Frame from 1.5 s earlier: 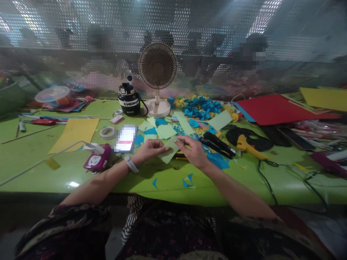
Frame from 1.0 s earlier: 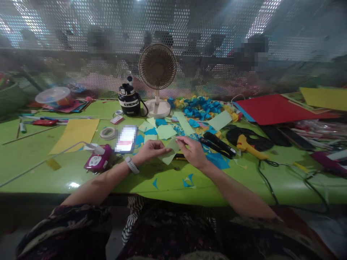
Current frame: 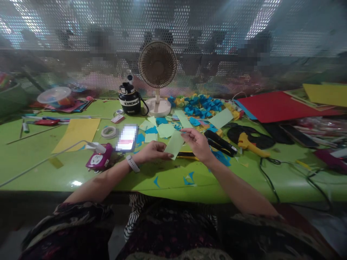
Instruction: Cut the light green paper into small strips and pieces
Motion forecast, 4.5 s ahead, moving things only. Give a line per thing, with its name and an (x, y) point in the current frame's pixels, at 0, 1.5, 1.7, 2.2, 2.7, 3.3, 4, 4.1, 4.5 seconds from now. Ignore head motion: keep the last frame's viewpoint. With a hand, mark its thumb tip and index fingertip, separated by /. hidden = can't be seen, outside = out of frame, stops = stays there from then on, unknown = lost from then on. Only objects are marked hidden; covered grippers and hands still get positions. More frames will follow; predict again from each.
black and yellow utility knife: (185, 155) (185, 155) (185, 155) (185, 155) (185, 155) (185, 155) (182, 154) (182, 155) (181, 149)
light green paper piece: (175, 144) (174, 138) (175, 137) (173, 134) (173, 134) (172, 132) (162, 134) (162, 133) (159, 129)
left hand: (173, 157)/(170, 156) (172, 151)/(171, 149) (171, 149)/(169, 148) (171, 148)/(168, 144) (171, 148)/(168, 142) (166, 147)/(166, 138) (163, 135)/(161, 134) (161, 134)/(161, 131) (159, 131)/(158, 129)
right hand: (181, 134)/(179, 132) (172, 145)/(180, 149) (173, 144)/(181, 148) (170, 150)/(174, 152) (174, 152)/(175, 153) (177, 148)/(181, 151) (175, 157)/(177, 154) (176, 160)/(178, 153) (180, 154)/(182, 152)

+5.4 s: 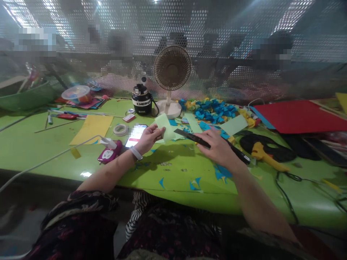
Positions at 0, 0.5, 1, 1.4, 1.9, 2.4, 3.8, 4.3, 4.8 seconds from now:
black and yellow utility knife: (196, 139) (198, 140) (196, 142) (194, 146) (194, 147) (192, 149) (186, 160) stops
light green paper piece: (165, 128) (165, 128) (166, 129) (170, 133) (169, 133) (170, 133) (178, 139) (171, 140) (177, 143)
left hand: (165, 129)/(163, 128) (165, 129)/(163, 128) (167, 130)/(165, 129) (170, 134)/(166, 134) (169, 133)/(167, 132) (170, 134)/(166, 133) (178, 145)/(175, 143) (173, 137)/(171, 141) (177, 144)/(177, 144)
right hand: (198, 143)/(191, 134) (199, 144)/(192, 135) (197, 146)/(191, 138) (194, 149)/(185, 141) (195, 150)/(185, 143) (192, 153)/(182, 145) (180, 146)/(189, 152) (188, 143)/(187, 137) (182, 149)/(182, 151)

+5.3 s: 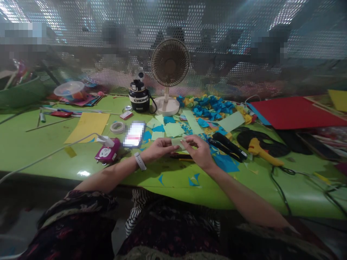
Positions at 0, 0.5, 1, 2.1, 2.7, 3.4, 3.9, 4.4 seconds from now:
light green paper piece: (177, 143) (178, 146) (178, 146) (176, 147) (176, 143) (180, 142) (176, 143) (172, 138)
left hand: (179, 148)/(180, 148) (179, 146)/(180, 148) (179, 145)/(179, 149) (182, 155)/(180, 156) (179, 151)/(177, 152) (175, 146)/(173, 146) (177, 146)/(174, 147) (172, 136)/(167, 140)
right hand: (182, 141)/(183, 144) (181, 142)/(183, 144) (181, 142)/(183, 144) (181, 143)/(183, 146) (178, 146)/(185, 153) (183, 141)/(187, 149) (179, 150)/(183, 153) (179, 163)/(179, 155)

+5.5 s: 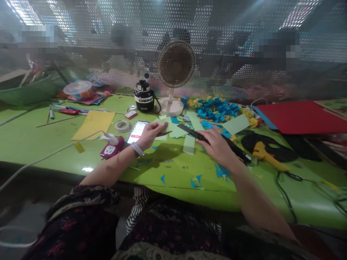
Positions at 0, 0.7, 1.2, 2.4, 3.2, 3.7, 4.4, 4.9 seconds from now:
black and yellow utility knife: (197, 135) (196, 138) (192, 141) (184, 153) (186, 161) stops
light green paper piece: (166, 126) (168, 128) (172, 132) (168, 128) (162, 137) stops
left hand: (166, 123)/(160, 131) (168, 125)/(161, 132) (172, 130)/(166, 136) (169, 125)/(161, 132) (162, 134)/(155, 128) (177, 138)/(174, 144) (181, 143)/(179, 144) (184, 147)/(184, 146)
right hand: (197, 141)/(193, 133) (196, 142)/(192, 134) (193, 145)/(187, 137) (186, 155)/(180, 151) (189, 154)/(188, 148) (188, 145)/(186, 145) (183, 148)/(182, 150) (187, 141)/(189, 147)

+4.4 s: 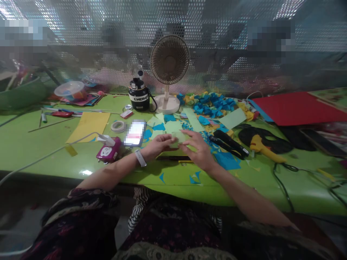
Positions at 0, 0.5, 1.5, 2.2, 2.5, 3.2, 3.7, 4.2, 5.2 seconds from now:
black and yellow utility knife: (183, 158) (183, 158) (183, 158) (183, 158) (183, 158) (183, 158) (183, 158) (183, 158) (187, 143)
light green paper piece: (178, 139) (181, 140) (185, 142) (182, 146) (182, 147) (189, 141) (186, 142) (183, 144) (165, 126)
left hand: (178, 141)/(176, 141) (181, 145)/(182, 143) (181, 144)/(175, 149) (185, 154)/(182, 156) (184, 153)/(181, 156) (178, 143)/(176, 146) (179, 145)/(173, 148) (177, 142)/(174, 145) (164, 121)/(158, 129)
right hand: (180, 145)/(180, 148) (184, 138)/(187, 144) (184, 138)/(188, 140) (181, 142)/(183, 145) (179, 143)/(184, 147) (182, 139)/(191, 147) (181, 148)/(184, 151) (183, 149)/(183, 151) (187, 148)/(190, 146)

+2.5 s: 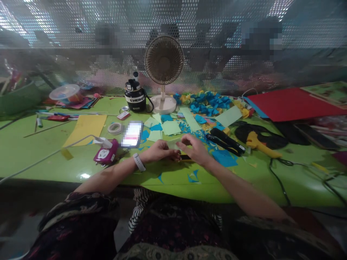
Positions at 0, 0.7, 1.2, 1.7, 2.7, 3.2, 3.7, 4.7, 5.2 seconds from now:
black and yellow utility knife: (182, 158) (182, 158) (182, 158) (182, 158) (184, 142) (192, 127) (188, 128) (186, 132) (185, 133)
light green paper piece: (175, 146) (179, 140) (175, 140) (174, 142) (161, 126) (159, 123) (160, 124) (164, 129) (163, 129)
left hand: (181, 152)/(179, 156) (175, 142)/(173, 146) (176, 144)/(170, 148) (174, 141)/(171, 145) (160, 122)/(155, 129) (157, 120)/(154, 127) (158, 120)/(154, 128) (162, 125)/(158, 131) (161, 124)/(158, 132)
right hand: (175, 143)/(181, 147) (179, 138)/(188, 146) (178, 148)/(181, 150) (180, 148)/(181, 150) (184, 147)/(188, 145) (191, 131)/(190, 125) (190, 133)/(189, 126) (189, 134)/(185, 129) (188, 136)/(184, 131)

